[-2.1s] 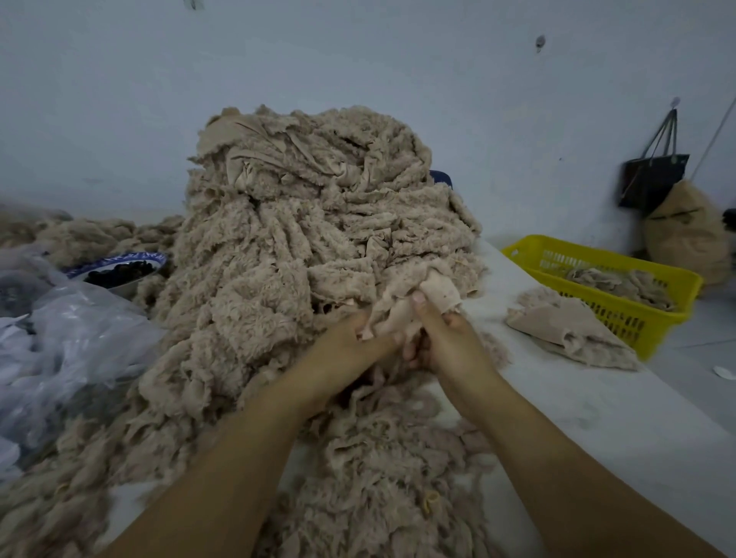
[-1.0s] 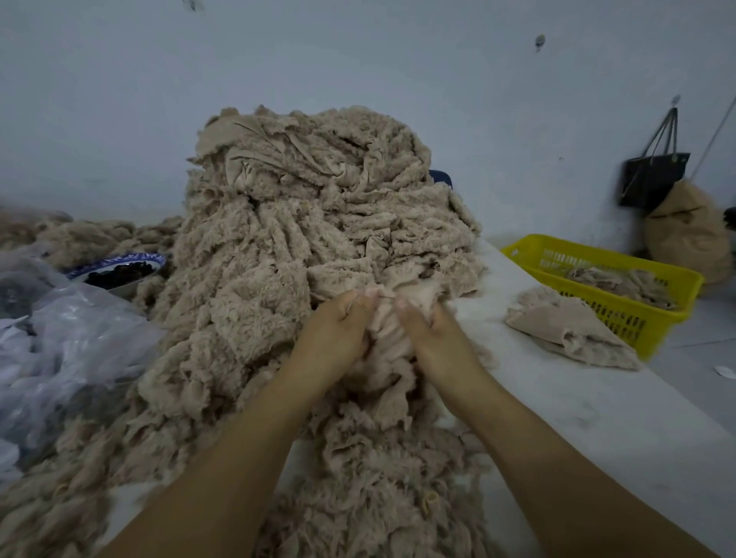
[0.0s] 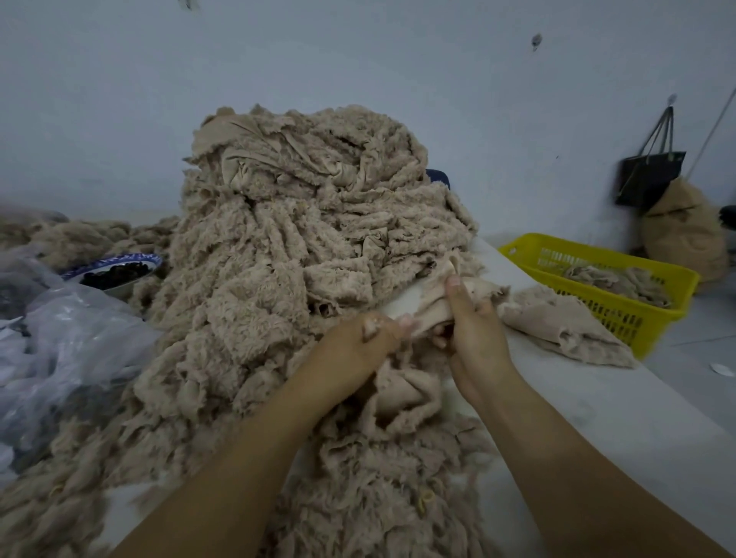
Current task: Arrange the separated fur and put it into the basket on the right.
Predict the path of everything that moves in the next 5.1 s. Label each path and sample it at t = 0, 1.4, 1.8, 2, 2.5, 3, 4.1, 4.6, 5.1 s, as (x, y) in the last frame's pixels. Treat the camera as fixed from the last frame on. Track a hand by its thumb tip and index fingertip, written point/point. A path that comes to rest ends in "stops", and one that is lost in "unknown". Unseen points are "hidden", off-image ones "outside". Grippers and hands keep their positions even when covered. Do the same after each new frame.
beige fur fabric piece: (443, 301) (411, 309) (461, 307) (446, 312) (448, 330) (540, 265) (549, 295) stops
beige fur fabric piece: hidden hidden (367, 361) (370, 365) (371, 367) (373, 366) (406, 348) (373, 319) (361, 308)
beige fur fabric piece: hidden hidden hidden hidden hidden hidden hidden (424, 355) (427, 384)
left hand: (410, 314)/(400, 346) (424, 358)/(418, 365) (318, 286)/(321, 304) (321, 286)/(332, 317) (317, 289)/(333, 320) (314, 292)/(330, 317) (412, 307)/(388, 355) (362, 286)/(374, 288) (313, 276)/(333, 281)
right hand: (450, 276)/(441, 289) (424, 280)/(415, 277) (474, 283)/(477, 273) (447, 302)/(455, 318) (445, 317)/(458, 320) (536, 272)/(512, 271) (429, 289)/(426, 308) (432, 278)/(419, 300) (407, 315)/(412, 333)

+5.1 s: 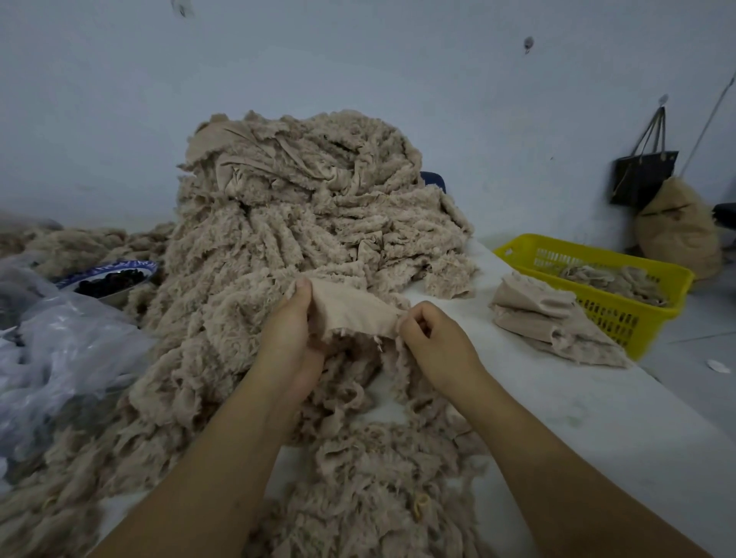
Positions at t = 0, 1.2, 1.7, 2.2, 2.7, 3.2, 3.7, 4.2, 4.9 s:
beige fur fabric piece: (354, 311) (339, 276) (341, 297) (361, 292) (456, 281) (550, 300) stops
beige fur fabric piece: (420, 385) (412, 395) (413, 381) (413, 381) (410, 367) (393, 362) (377, 335) (389, 334) (375, 323)
left hand: (306, 281)/(327, 285) (307, 258)/(329, 260) (322, 261)/(340, 261) (329, 264)/(338, 264) (388, 316)/(388, 331) (388, 357)/(402, 315) (331, 328)/(333, 331) (327, 320)/(333, 324) (272, 307)/(270, 296)
right hand: (400, 317)/(405, 335) (374, 324)/(376, 331) (397, 287)/(381, 296) (406, 287)/(400, 312) (459, 263)/(436, 278) (386, 343)/(392, 353) (421, 312)/(439, 333) (432, 299)/(408, 322) (449, 298)/(441, 308)

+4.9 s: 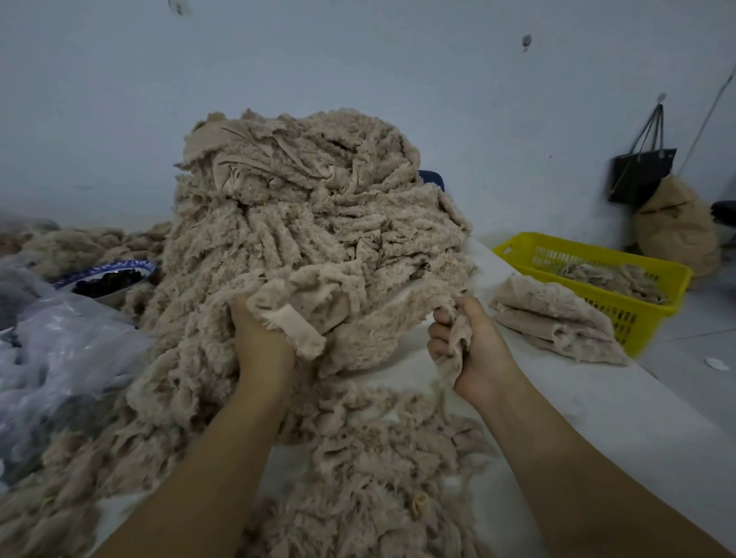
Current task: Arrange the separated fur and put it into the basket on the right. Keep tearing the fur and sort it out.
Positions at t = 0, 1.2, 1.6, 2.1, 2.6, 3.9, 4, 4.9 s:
beige fur fabric piece: (374, 322) (379, 333) (383, 317) (460, 284) (531, 301) stops
beige fur fabric piece: hidden hidden hidden hidden (343, 313) (394, 323) (394, 320) (398, 343)
large beige fur sheet: (216, 339) (216, 339) (216, 339) (216, 339) (216, 339) (220, 334) (217, 333) (255, 306)
left hand: (271, 307)/(268, 295) (366, 271)/(377, 279) (366, 301)/(373, 309) (375, 291)/(378, 288) (340, 310)/(341, 317) (275, 298)/(285, 298) (261, 307)/(270, 311) (320, 280)/(352, 295)
right hand: (448, 297)/(441, 307) (413, 305)/(393, 299) (399, 291)/(372, 294) (459, 265)/(442, 301) (385, 308)/(365, 326) (423, 297)/(409, 306) (420, 298)/(407, 307) (427, 303)/(416, 323)

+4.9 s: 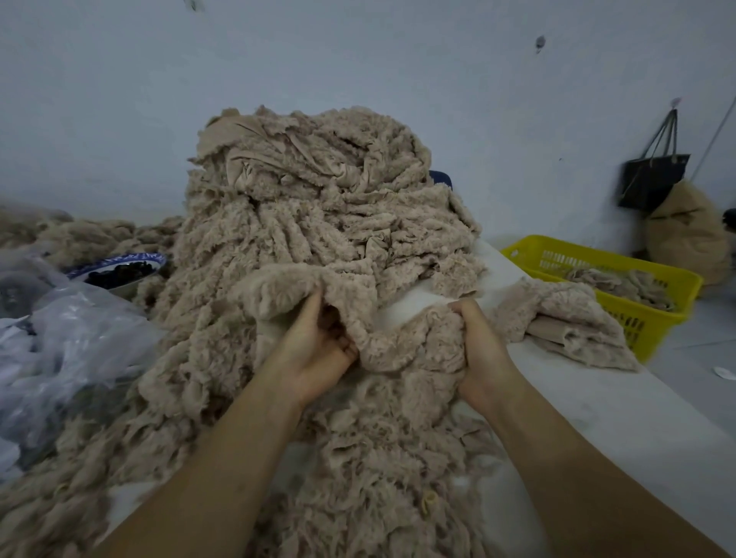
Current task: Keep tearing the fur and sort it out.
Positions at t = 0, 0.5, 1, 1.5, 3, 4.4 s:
beige fur fabric piece: (408, 343) (388, 334) (412, 348) (402, 330) (351, 332) (376, 330)
large beige fur sheet: (270, 301) (281, 308) (251, 317) (258, 333) stops
left hand: (332, 277)/(363, 293) (356, 299)/(363, 302) (300, 277)/(331, 292) (392, 301)/(401, 316) (342, 293)/(346, 255) (358, 341)/(371, 323)
right hand: (437, 303)/(427, 323) (373, 328)/(360, 327) (420, 291)/(400, 296) (406, 294)/(402, 297) (347, 366)/(359, 349) (365, 334)/(368, 302)

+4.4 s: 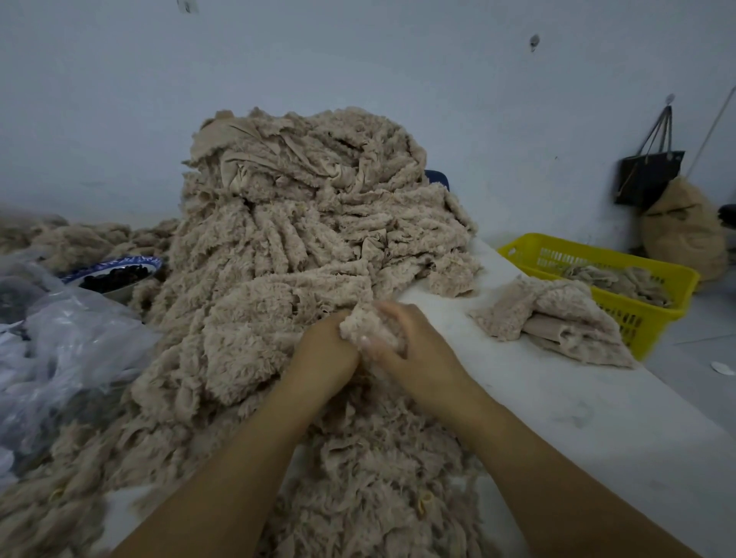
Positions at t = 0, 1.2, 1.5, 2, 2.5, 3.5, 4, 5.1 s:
beige fur fabric piece: (370, 329) (548, 286) stops
large beige fur sheet: (255, 334) (302, 333) (344, 321) (325, 329) (366, 332) (354, 351) (363, 345) (376, 317)
left hand: (353, 340)/(367, 322) (393, 322)/(399, 328) (364, 361)/(351, 321) (279, 277)/(301, 289) (374, 292)/(403, 301) (358, 308)/(382, 322) (344, 286)/(372, 311) (373, 307)/(375, 326)
right hand: (360, 333)/(363, 302) (384, 335)/(372, 330) (425, 316)/(418, 327) (435, 310)/(437, 327) (377, 318)/(385, 308) (376, 304)/(374, 332) (413, 290)/(426, 324) (414, 312)/(410, 330)

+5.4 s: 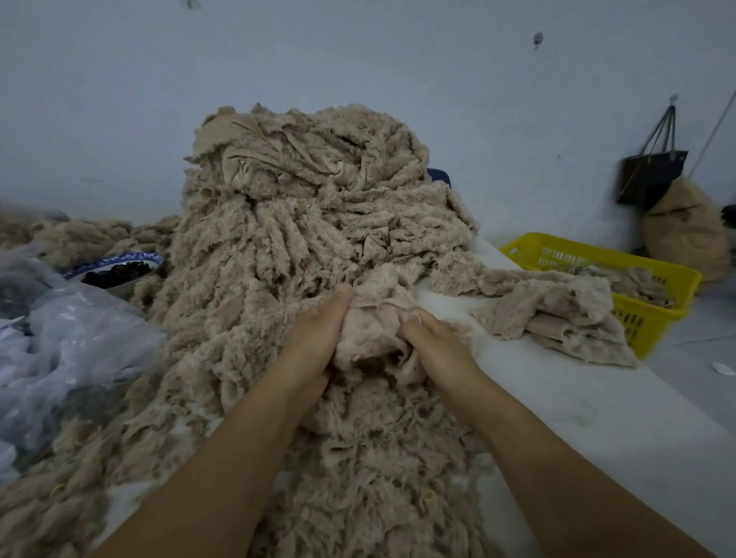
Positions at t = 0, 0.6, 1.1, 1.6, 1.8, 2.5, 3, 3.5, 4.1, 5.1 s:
large beige fur sheet: (375, 328) (380, 352) (370, 340) (374, 352) (372, 344) (368, 352) (360, 340) (399, 329) (391, 341) (379, 322)
left hand: (355, 283)/(373, 306) (384, 305)/(388, 303) (342, 281)/(356, 300) (378, 295)/(371, 326) (343, 279)/(354, 315) (339, 283)/(352, 311) (239, 286)/(267, 308) (384, 335)/(373, 360) (375, 281)/(382, 270) (403, 276)/(401, 294)
right hand: (394, 321)/(404, 345) (387, 301)/(385, 336) (389, 306)/(400, 338) (380, 313)/(396, 341) (387, 313)/(406, 339) (358, 322)/(377, 357) (414, 273)/(394, 277) (437, 272)/(419, 281) (462, 274)/(449, 274) (405, 292)/(392, 303)

